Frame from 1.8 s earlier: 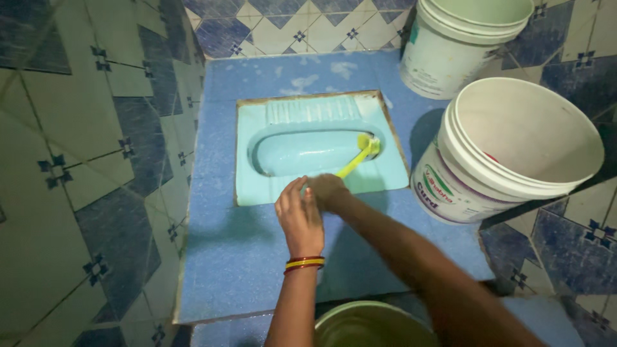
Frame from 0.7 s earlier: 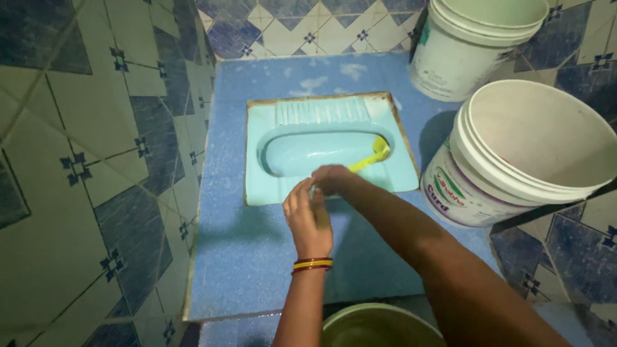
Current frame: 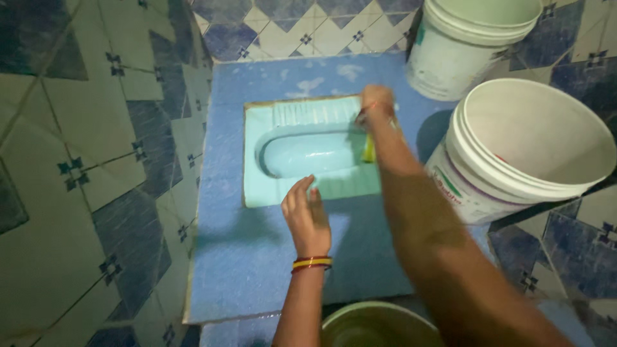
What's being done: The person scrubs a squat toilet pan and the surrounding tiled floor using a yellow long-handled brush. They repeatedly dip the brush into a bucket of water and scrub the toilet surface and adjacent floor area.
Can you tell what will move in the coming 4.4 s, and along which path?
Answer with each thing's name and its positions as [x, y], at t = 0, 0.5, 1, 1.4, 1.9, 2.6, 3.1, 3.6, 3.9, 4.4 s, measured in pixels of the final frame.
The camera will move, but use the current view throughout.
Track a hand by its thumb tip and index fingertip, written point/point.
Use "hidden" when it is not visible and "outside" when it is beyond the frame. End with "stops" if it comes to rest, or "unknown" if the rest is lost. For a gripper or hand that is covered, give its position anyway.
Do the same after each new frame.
yellow long-handled brush: [370, 143] [318, 148] [310, 153] [310, 169] [325, 178] [320, 177] [313, 158] [313, 163] [363, 162] [343, 117]
left hand: [314, 189]/[311, 179] [323, 191]/[317, 180] [325, 193]/[319, 180] [330, 195]/[320, 182] [339, 197]/[327, 186] [351, 200]/[337, 188] [345, 198]/[330, 183] [345, 198]/[333, 183] [349, 199]/[337, 183] [350, 195]/[338, 182]
right hand: [362, 91]/[361, 100] [374, 76]/[374, 91] [363, 111]/[359, 120] [353, 140]/[347, 147] [342, 169]/[335, 172] [345, 193]/[351, 191] [338, 174]/[333, 178] [334, 185]/[339, 191] [364, 186]/[367, 189] [363, 168]/[369, 156]

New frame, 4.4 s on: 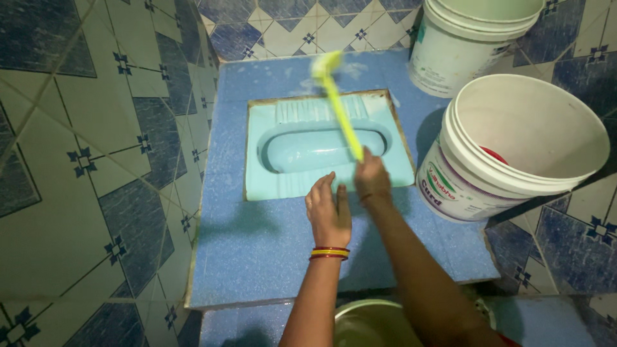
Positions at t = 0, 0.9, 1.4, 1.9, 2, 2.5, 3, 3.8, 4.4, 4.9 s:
yellow long-handled brush: [340, 114] [322, 142] [347, 134] [365, 133] [370, 132] [278, 132] [267, 137] [358, 124] [292, 127] [305, 123]
left hand: [344, 187]/[333, 175] [341, 187]/[334, 173] [341, 187]/[332, 174] [339, 186]/[331, 173] [340, 186]/[331, 173] [316, 182]/[314, 168] [315, 181]/[314, 170] [319, 181]/[318, 170] [312, 180]/[310, 168] [313, 180]/[307, 171]
right hand: [360, 163]/[365, 152] [335, 183]/[341, 173] [348, 180]/[359, 165] [371, 168]/[375, 165] [367, 166]/[374, 164] [309, 166]/[307, 148] [300, 168]/[299, 159] [361, 155]/[365, 154] [324, 159]/[324, 156] [326, 160]/[326, 156]

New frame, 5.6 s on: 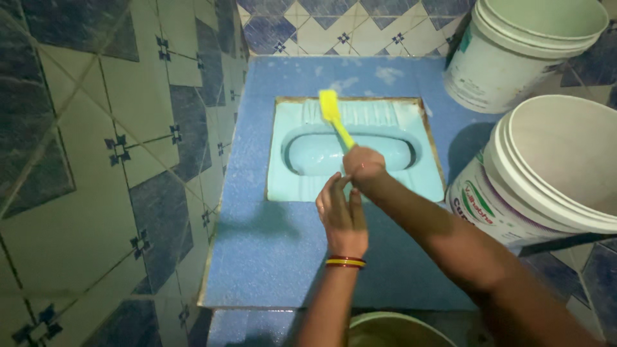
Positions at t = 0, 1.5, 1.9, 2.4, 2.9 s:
yellow long-handled brush: [338, 125] [381, 127] [357, 133] [317, 140] [360, 129]
right hand: [355, 167]/[358, 159] [381, 164]/[387, 164] [378, 173]/[382, 169] [351, 187]/[354, 178] [369, 175]/[371, 175]

